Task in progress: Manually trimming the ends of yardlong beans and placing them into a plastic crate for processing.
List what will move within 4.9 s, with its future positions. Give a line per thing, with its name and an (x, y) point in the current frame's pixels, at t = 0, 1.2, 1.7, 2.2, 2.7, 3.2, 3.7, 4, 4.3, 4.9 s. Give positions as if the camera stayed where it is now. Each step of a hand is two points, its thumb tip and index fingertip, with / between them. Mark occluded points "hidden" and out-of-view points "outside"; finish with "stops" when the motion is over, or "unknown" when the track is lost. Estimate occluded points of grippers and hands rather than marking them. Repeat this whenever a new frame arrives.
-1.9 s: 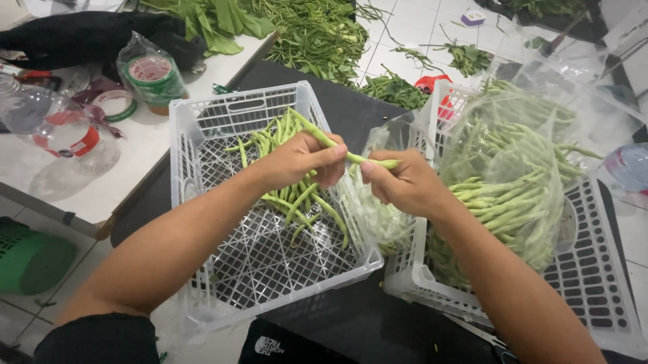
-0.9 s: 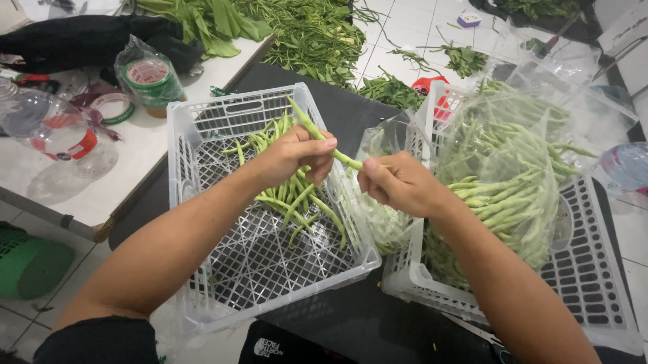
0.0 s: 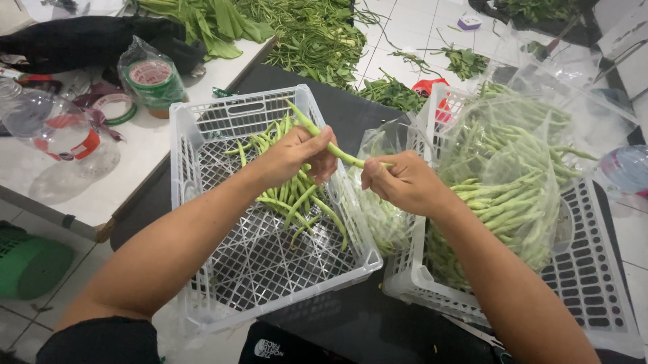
green bean pod: (337, 153) (350, 167) (356, 169) (362, 166) (392, 180) (414, 171) (422, 176) (426, 172) stops
left hand: (331, 128)/(329, 171) (317, 114)/(344, 159) (301, 106)/(327, 154) (304, 110)/(335, 161) (325, 134)/(349, 182) (347, 168)/(338, 183) (347, 168)/(350, 181) (353, 174)/(354, 183) (355, 176)/(354, 185) (358, 175)/(353, 185)
right hand: (367, 153)/(369, 195) (358, 164)/(354, 189) (367, 167)/(363, 185) (364, 158)/(363, 188) (349, 176)/(360, 175) (364, 162)/(368, 177) (362, 170)/(361, 178) (363, 169)/(360, 178) (360, 171)/(363, 186) (358, 174)/(358, 186)

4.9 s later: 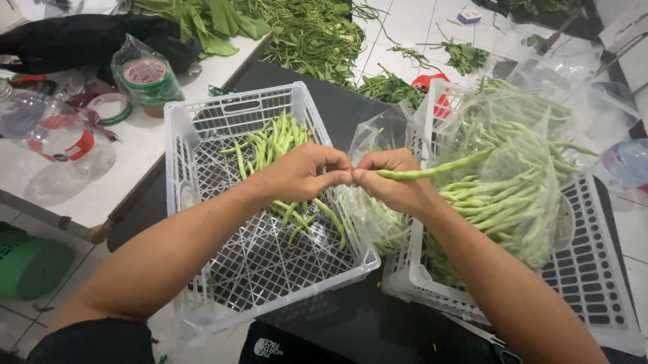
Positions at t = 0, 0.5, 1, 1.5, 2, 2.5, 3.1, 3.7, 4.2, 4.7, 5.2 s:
green bean pod: (425, 173) (402, 170) (360, 145) (314, 104) (321, 109) (320, 110) (323, 117) (333, 132) (340, 143) (350, 159) (356, 178)
left hand: (355, 175)/(349, 185) (364, 193)/(372, 175) (359, 171)/(362, 163) (323, 119)/(326, 114) (328, 123)/(331, 120) (328, 122)/(330, 117) (335, 133)/(340, 128) (336, 136)/(342, 136) (340, 134)/(345, 137) (326, 130)/(327, 137) (338, 149)/(336, 149)
right hand: (355, 173)/(354, 186) (344, 211)/(353, 218) (337, 212)/(341, 218) (354, 159)/(353, 189) (356, 166)/(367, 198) (360, 153)/(358, 182) (358, 159)/(359, 187) (356, 163)/(356, 190) (347, 171)/(351, 200) (351, 169)/(358, 194) (354, 171)/(356, 185)

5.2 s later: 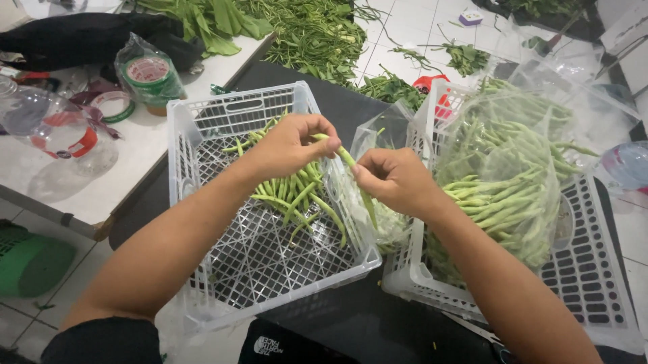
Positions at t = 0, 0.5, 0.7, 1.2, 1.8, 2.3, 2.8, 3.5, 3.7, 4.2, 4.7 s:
green bean pod: (357, 175) (362, 181) (361, 177) (354, 172) (356, 181) (354, 168) (350, 151) (346, 166) (348, 168) stops
left hand: (340, 146)/(338, 146) (344, 151)/(339, 147) (336, 138)/(334, 141) (329, 128)/(330, 137) (337, 159)/(340, 164) (339, 161)/(339, 164) (321, 134)/(326, 135) (334, 152)/(334, 159) (335, 158)/(339, 164) (332, 157)/(337, 163) (338, 164)/(338, 169)
right hand: (356, 168)/(358, 183) (355, 165)/(357, 176) (354, 166)/(356, 176) (351, 168)/(355, 179) (349, 180)/(356, 191) (354, 172)/(360, 181) (353, 163)/(362, 180) (356, 171)/(355, 187) (352, 173)/(355, 191) (353, 170)/(359, 188) (358, 173)/(361, 189)

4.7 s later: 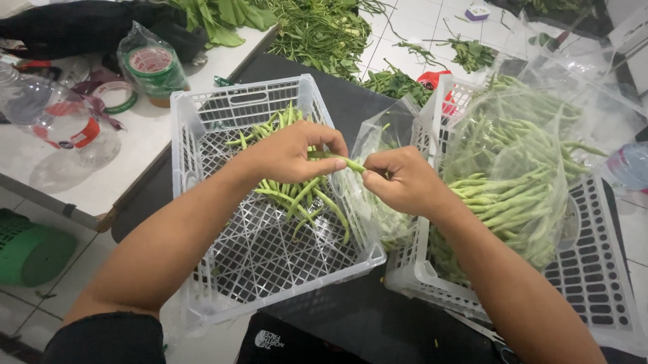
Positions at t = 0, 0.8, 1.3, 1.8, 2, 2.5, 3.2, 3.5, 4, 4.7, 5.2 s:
green bean pod: (356, 167) (355, 150) (357, 154) (357, 155) (356, 157) (355, 154) (329, 100) (285, 98) hidden hidden hidden
left hand: (345, 160)/(345, 165) (339, 142)/(337, 144) (341, 145)/(340, 149) (338, 147)/(341, 151) (337, 146)/(339, 150) (338, 145)/(336, 146) (312, 109)/(313, 105) (279, 101)/(290, 90) (297, 141)/(304, 141) (326, 128)/(298, 146) (334, 118)/(298, 150)
right hand: (365, 169)/(367, 185) (366, 157)/(364, 166) (368, 161)/(369, 177) (369, 162)/(379, 180) (367, 166)/(373, 181) (368, 165)/(365, 176) (400, 125)/(395, 158) (406, 169)/(391, 165) (382, 214)/(389, 206) (382, 207)/(389, 201) (374, 152)/(381, 163)

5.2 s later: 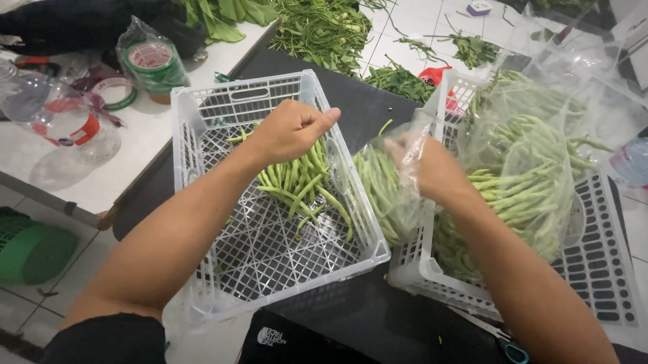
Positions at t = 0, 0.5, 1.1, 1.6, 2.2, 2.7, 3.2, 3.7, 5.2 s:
green bean pod: hidden (440, 104) (377, 99) (357, 120) (350, 111) (345, 116) (348, 120) (353, 124) (360, 126)
left hand: (338, 112)/(302, 145) (351, 86)/(322, 132) (372, 80)/(355, 109) (346, 86)/(334, 113) (356, 94)/(341, 136) (358, 124)/(342, 145) (359, 122)/(346, 145) (357, 120)/(334, 140) (354, 121)/(336, 135)
right hand: (378, 147)/(385, 158) (447, 112)/(460, 138) (378, 110)/(367, 119) (352, 143)/(347, 145) (356, 143)/(351, 162) (363, 143)/(356, 164) (362, 137)/(356, 166) (363, 143)/(356, 169) (368, 136)/(360, 165)

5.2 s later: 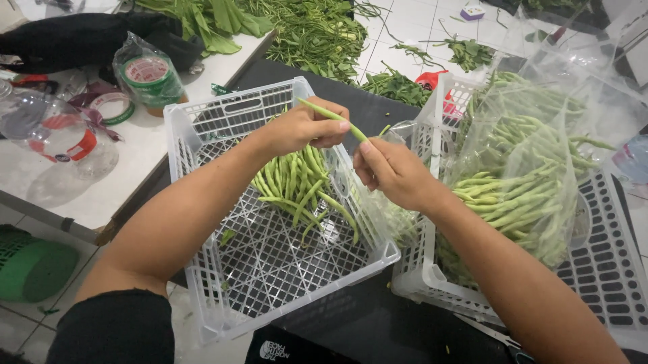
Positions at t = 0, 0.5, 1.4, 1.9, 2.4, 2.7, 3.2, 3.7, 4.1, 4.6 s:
green bean pod: (357, 132) (358, 139) (363, 147) (364, 149) (363, 151) (362, 150) (355, 168) (353, 174) (360, 177) (361, 187)
left hand: (351, 127)/(333, 142) (352, 131)/(344, 146) (350, 140)/(348, 144) (349, 136)/(348, 141) (353, 141)/(353, 143) (347, 130)/(344, 141) (349, 127)/(337, 146) (351, 136)/(339, 151) (352, 133)/(335, 154) (355, 139)/(334, 159)
right hand: (365, 142)/(358, 171) (364, 145)/(358, 171) (363, 146)/(367, 177) (362, 146)/(366, 171) (359, 147)/(360, 168) (358, 144)/(357, 170) (350, 149)/(342, 173) (347, 157)/(344, 178) stops

